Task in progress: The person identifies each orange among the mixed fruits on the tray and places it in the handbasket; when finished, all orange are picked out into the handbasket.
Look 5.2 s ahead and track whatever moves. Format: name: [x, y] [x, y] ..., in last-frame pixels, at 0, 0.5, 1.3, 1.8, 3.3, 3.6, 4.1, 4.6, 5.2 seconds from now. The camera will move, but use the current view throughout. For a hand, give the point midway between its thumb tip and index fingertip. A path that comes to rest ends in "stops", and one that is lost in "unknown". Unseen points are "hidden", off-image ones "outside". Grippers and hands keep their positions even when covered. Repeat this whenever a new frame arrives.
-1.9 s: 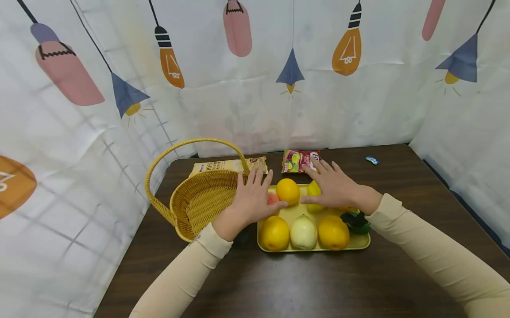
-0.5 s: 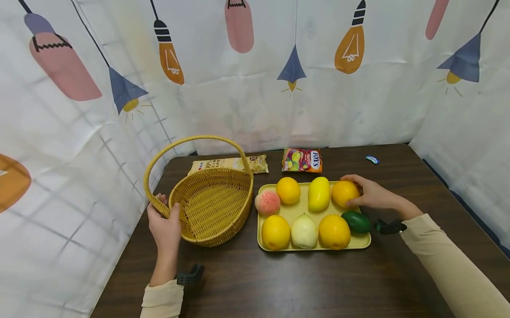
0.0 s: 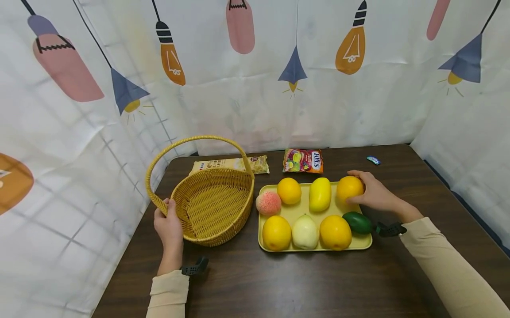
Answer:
orange: [349, 190] [335, 178] [277, 185] [243, 193] [206, 194] [206, 200] [207, 206] [204, 211] [199, 215]
left hand: [158, 200] [161, 200] [164, 202] [167, 205] stops
right hand: [342, 186] [326, 174] [265, 183] [231, 191] [194, 192] [194, 198] [194, 206] [192, 210] [190, 212]

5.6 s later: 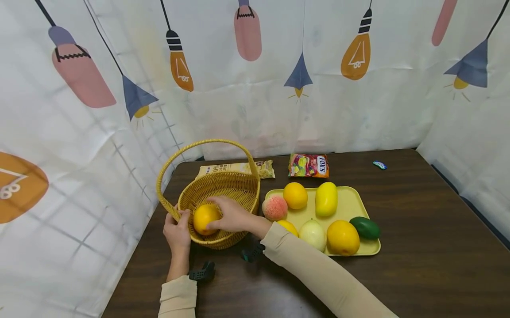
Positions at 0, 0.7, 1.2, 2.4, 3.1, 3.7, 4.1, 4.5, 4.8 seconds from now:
orange: [288, 228] [288, 228] [288, 228] [278, 237] [269, 224] [242, 203] [229, 198] [224, 194] [222, 194]
right hand: [197, 214] [243, 216] [265, 222] [267, 239] [260, 223] [232, 200] [217, 195] [212, 191] [212, 191]

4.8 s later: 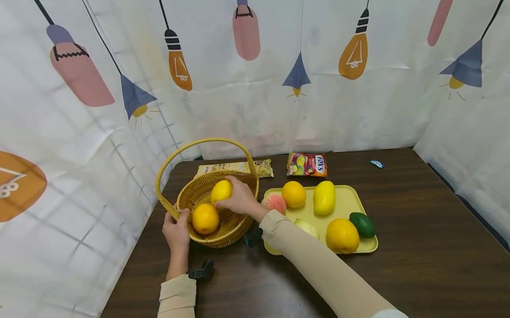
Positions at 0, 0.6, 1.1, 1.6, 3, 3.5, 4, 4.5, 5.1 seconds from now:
right hand: [211, 190] [210, 191] [212, 194] [210, 195] [234, 196] [272, 190] [293, 194] [324, 209] [330, 226]

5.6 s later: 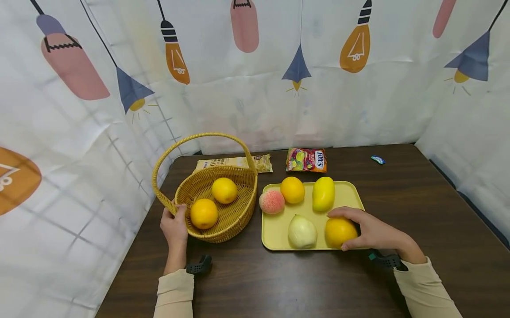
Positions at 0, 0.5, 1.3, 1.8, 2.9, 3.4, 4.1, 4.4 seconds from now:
orange: [340, 232] [342, 232] [339, 214] [317, 202] [239, 202] [226, 206] [222, 215] [223, 215]
right hand: [329, 233] [330, 233] [330, 213] [308, 201] [225, 200] [211, 207] [206, 217] [207, 217]

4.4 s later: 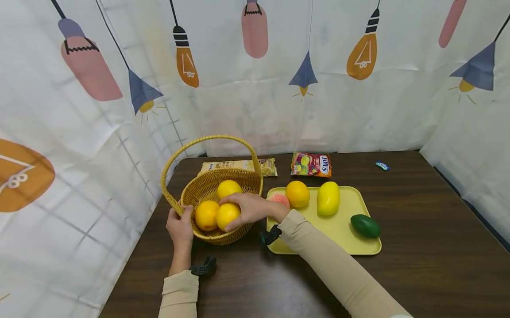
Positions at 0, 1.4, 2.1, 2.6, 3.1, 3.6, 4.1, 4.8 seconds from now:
right hand: [213, 218] [269, 188] [312, 169] [295, 183] [291, 189] [290, 193] stops

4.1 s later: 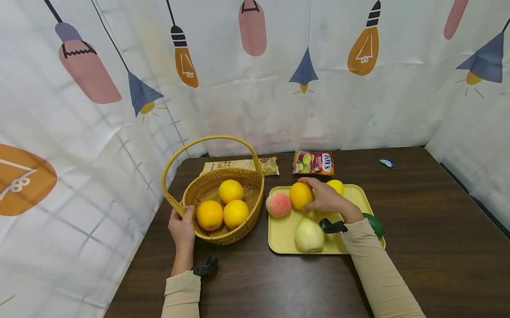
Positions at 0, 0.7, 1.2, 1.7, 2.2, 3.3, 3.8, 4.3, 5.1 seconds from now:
orange: [301, 195] [304, 194] [301, 184] [281, 181] [253, 184] [246, 192] stops
right hand: [293, 196] [295, 192] [293, 181] [272, 179] [242, 181] [236, 188] [239, 192] [254, 194] [296, 176]

